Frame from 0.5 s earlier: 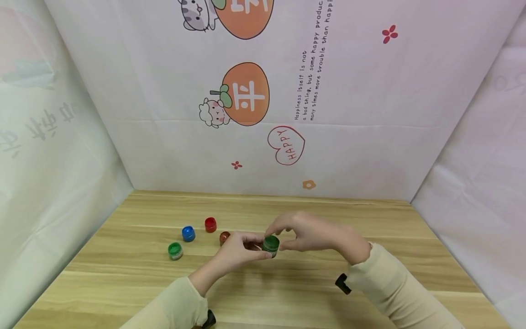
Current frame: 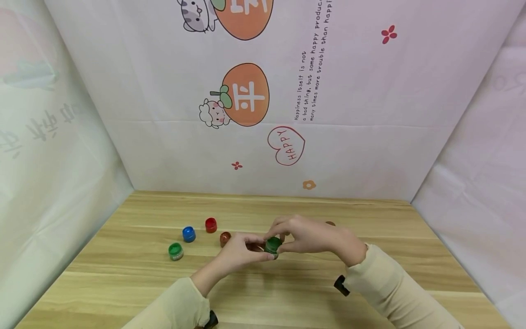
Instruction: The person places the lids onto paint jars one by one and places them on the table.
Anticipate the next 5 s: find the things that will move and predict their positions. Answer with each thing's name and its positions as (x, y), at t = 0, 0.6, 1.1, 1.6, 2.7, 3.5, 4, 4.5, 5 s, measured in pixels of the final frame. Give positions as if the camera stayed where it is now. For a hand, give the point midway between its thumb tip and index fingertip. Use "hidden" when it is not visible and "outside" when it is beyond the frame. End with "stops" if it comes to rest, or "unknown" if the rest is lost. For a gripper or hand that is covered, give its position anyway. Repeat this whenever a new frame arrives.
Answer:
right hand: (276, 248) (274, 247) (272, 235) (275, 248) stops

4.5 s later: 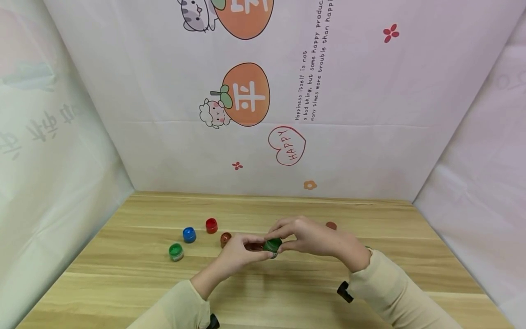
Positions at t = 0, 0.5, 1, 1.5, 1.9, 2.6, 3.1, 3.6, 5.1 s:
dark green paint jar with lid: (273, 246) (272, 245) (273, 244) (272, 241) (273, 242) (273, 242) (274, 240) (282, 241) (311, 264)
left hand: (277, 248) (277, 247) (277, 244) (278, 243) (279, 245) (279, 245) (274, 241) (252, 239) (182, 228)
right hand: (276, 248) (276, 249) (276, 246) (275, 241) (276, 243) (276, 242) (277, 239) (285, 240) (312, 262)

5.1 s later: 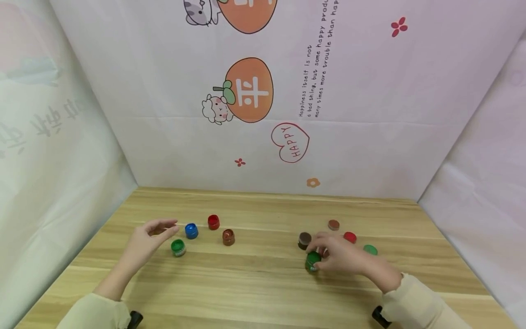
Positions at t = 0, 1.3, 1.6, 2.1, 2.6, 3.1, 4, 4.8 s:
bright green paint jar: (178, 248) (178, 247) (178, 247) (177, 247) (180, 246) (186, 244) (198, 238) (206, 240)
left hand: (184, 225) (187, 246) (187, 247) (185, 249) (187, 248) (194, 247) (204, 241) (213, 244)
right hand: (314, 261) (314, 264) (314, 264) (317, 261) (328, 252) (346, 241) (368, 248) (372, 252)

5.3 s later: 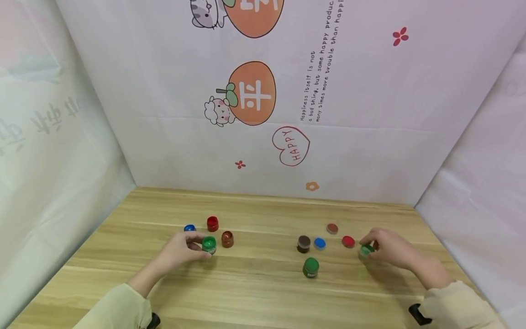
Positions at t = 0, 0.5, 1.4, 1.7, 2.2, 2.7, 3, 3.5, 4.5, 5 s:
bright green paint jar: (209, 245) (218, 245) (244, 243) (252, 244) (258, 244) (264, 245) (267, 247) (268, 251) stops
bright green jar lid: (367, 250) (355, 243) (329, 235) (321, 234) (303, 234) (287, 235) (281, 238) (274, 245) stops
left hand: (216, 249) (225, 248) (248, 246) (256, 248) (263, 247) (269, 248) (272, 250) (274, 252) stops
right hand: (370, 250) (357, 246) (329, 238) (322, 237) (304, 237) (290, 239) (283, 242) (277, 248) (273, 247) (273, 243)

